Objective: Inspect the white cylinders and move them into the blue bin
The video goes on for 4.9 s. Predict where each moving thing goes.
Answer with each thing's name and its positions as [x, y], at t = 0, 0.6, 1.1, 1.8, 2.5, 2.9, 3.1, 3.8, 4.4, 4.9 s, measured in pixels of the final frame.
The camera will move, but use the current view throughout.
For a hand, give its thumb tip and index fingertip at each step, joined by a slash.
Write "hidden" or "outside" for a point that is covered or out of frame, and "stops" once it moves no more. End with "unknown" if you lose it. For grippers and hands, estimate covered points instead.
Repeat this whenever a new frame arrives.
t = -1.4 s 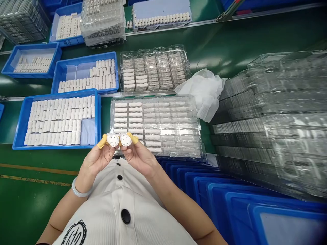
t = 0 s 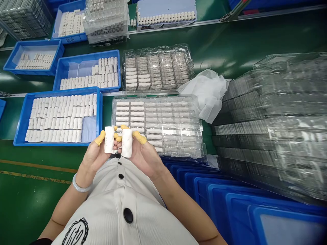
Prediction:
white cylinder: [109, 140] [112, 142] [111, 142] [112, 146] [113, 144] [120, 142] [131, 142] [156, 122] stops
white cylinder: [127, 143] [134, 147] [129, 145] [134, 152] [132, 148] [141, 145] [142, 143] [157, 125] [155, 126] [154, 126]
left hand: [105, 130]/[116, 130] [107, 131]/[119, 132] [104, 130]/[117, 131] [107, 133]/[119, 136] [106, 132]/[119, 134] [110, 131]/[120, 133] [122, 136]/[124, 133] [101, 137]/[102, 135] [80, 133]/[76, 132] [84, 131]/[79, 129]
right hand: [132, 129]/[120, 126] [128, 137]/[124, 137] [135, 129]/[121, 128] [130, 137]/[125, 137] [135, 133]/[123, 130] [128, 137]/[124, 133] [124, 139]/[123, 135] [154, 127]/[149, 125] [151, 126]/[147, 124] [140, 135]/[136, 130]

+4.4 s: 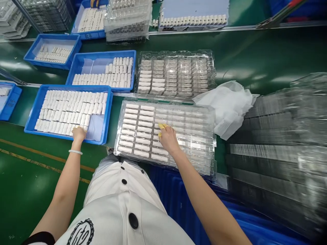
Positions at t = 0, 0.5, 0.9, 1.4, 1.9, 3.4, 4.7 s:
white cylinder: [80, 131] [79, 130] [105, 142] [115, 149] [115, 152] [115, 144] [117, 143]
white cylinder: [84, 131] [84, 130] [113, 140] [127, 152] [129, 155] [133, 147] [133, 146]
left hand: [86, 129]/[82, 127] [90, 127]/[85, 125] [110, 136]/[115, 133] [119, 153]/[123, 137] [118, 155]/[123, 140] [108, 136]/[118, 134] [109, 135]/[117, 137]
right hand: [159, 133]/[155, 130] [146, 140]/[142, 134] [123, 142]/[120, 136] [126, 154]/[124, 143] [126, 155]/[126, 143] [132, 139]/[126, 139] [133, 139]/[129, 137]

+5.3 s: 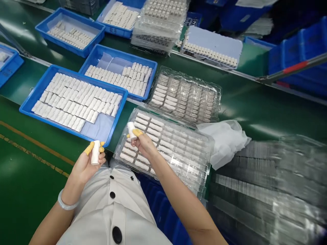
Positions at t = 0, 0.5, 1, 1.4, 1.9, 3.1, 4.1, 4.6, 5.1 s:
white cylinder: [96, 152] [71, 146] [79, 135] [95, 143] [134, 158] [171, 178] [174, 135] [183, 144] [183, 144]
white cylinder: [132, 131] [143, 92] hidden hidden hidden hidden hidden hidden hidden
white cylinder: [90, 115] [90, 115] [90, 115] [90, 115] [90, 115] [90, 115] [90, 113] [101, 115] [130, 147]
white cylinder: [94, 117] [94, 117] [94, 117] [94, 117] [94, 117] [94, 117] [95, 114] [102, 122] [142, 152]
left hand: [95, 143]/[103, 142] [74, 152]/[78, 145] [85, 139]/[87, 135] [99, 139]/[101, 131] [118, 146]/[119, 131] [135, 158]/[134, 141] [97, 115]/[92, 111] [105, 121]/[105, 119] [133, 145]/[133, 143]
right hand: [131, 129]/[131, 133] [138, 92]/[141, 92] [128, 105]/[127, 105] [108, 146]/[104, 151] [129, 157]/[126, 152] [136, 164]/[136, 153] [167, 142]/[168, 137] [147, 147]/[146, 140] [138, 150]/[135, 143]

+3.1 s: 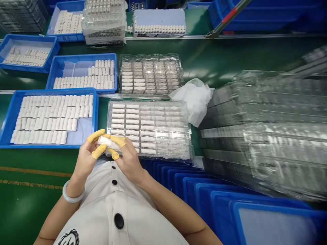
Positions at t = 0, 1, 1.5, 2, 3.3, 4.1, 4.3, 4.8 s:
white cylinder: [110, 144] [147, 113] [147, 117] stops
white cylinder: [69, 125] [70, 123] [78, 121] [104, 137] [108, 145] [108, 142] stops
white cylinder: [74, 125] [75, 122] [81, 127] [115, 137] [119, 145] [124, 142] [122, 140] [122, 144]
left hand: [106, 144]/[103, 131] [77, 123]/[72, 121] [84, 125]/[85, 123] [108, 135]/[110, 134] [109, 148]/[112, 137] [102, 134]/[109, 137] [101, 136]/[108, 136] [100, 138]/[107, 135]
right hand: [113, 150]/[108, 140] [146, 121]/[146, 117] [127, 133]/[126, 127] [112, 137]/[111, 132] [116, 149]/[113, 135] [124, 133]/[119, 136] [124, 134]/[119, 135] [123, 136]/[123, 138]

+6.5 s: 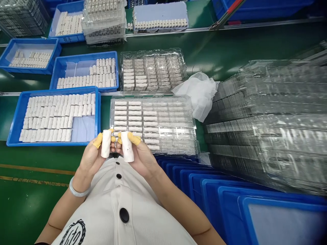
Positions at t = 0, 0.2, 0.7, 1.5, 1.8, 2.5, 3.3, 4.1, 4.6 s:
white cylinder: [106, 144] [106, 143] [106, 141] [109, 140] [106, 143] [106, 141] [108, 138] [114, 140] [153, 110]
white cylinder: [127, 146] [127, 147] [126, 143] [129, 144] [123, 144] [122, 142] [124, 140] [127, 140] [155, 112]
left hand: [102, 132]/[113, 132] [104, 132]/[115, 135] [102, 130]/[115, 132] [116, 150]/[115, 130] [104, 133]/[114, 132] [104, 132]/[113, 132] [103, 131]/[115, 132] [110, 134]/[116, 131] [119, 145]/[119, 141]
right hand: [126, 132]/[122, 137] [126, 132]/[122, 137] [133, 124]/[117, 127] [129, 130]/[123, 132] [134, 126]/[118, 130] [126, 131]/[119, 126] [132, 125]/[121, 125] [119, 137]/[117, 132] [148, 113]/[148, 110]

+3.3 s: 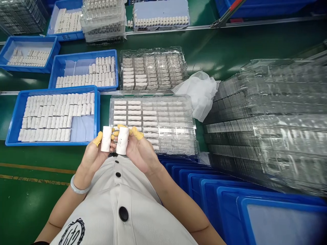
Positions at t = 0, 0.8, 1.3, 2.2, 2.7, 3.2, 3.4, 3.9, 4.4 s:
white cylinder: [106, 139] [112, 141] [153, 109] [146, 103] stops
white cylinder: [123, 141] [125, 141] [155, 112] [152, 105] [149, 107] stops
white cylinder: [88, 110] [88, 110] [88, 110] [88, 110] [86, 110] [89, 108] [89, 111] [89, 125] [101, 143]
white cylinder: [92, 110] [92, 110] [92, 110] [92, 110] [91, 109] [93, 107] [94, 110] [98, 126] [112, 142]
left hand: [102, 132]/[114, 132] [109, 134]/[115, 131] [118, 145]/[118, 141] [101, 138]/[101, 135] [97, 108]/[94, 107] [95, 104]/[94, 105] unknown
right hand: [131, 126]/[119, 126] [117, 138]/[116, 133] [147, 113]/[148, 109] [150, 104]/[149, 104] [143, 122]/[142, 121] [137, 131]/[136, 128] [130, 131]/[129, 129] [106, 128]/[104, 124] [115, 144]/[111, 135]

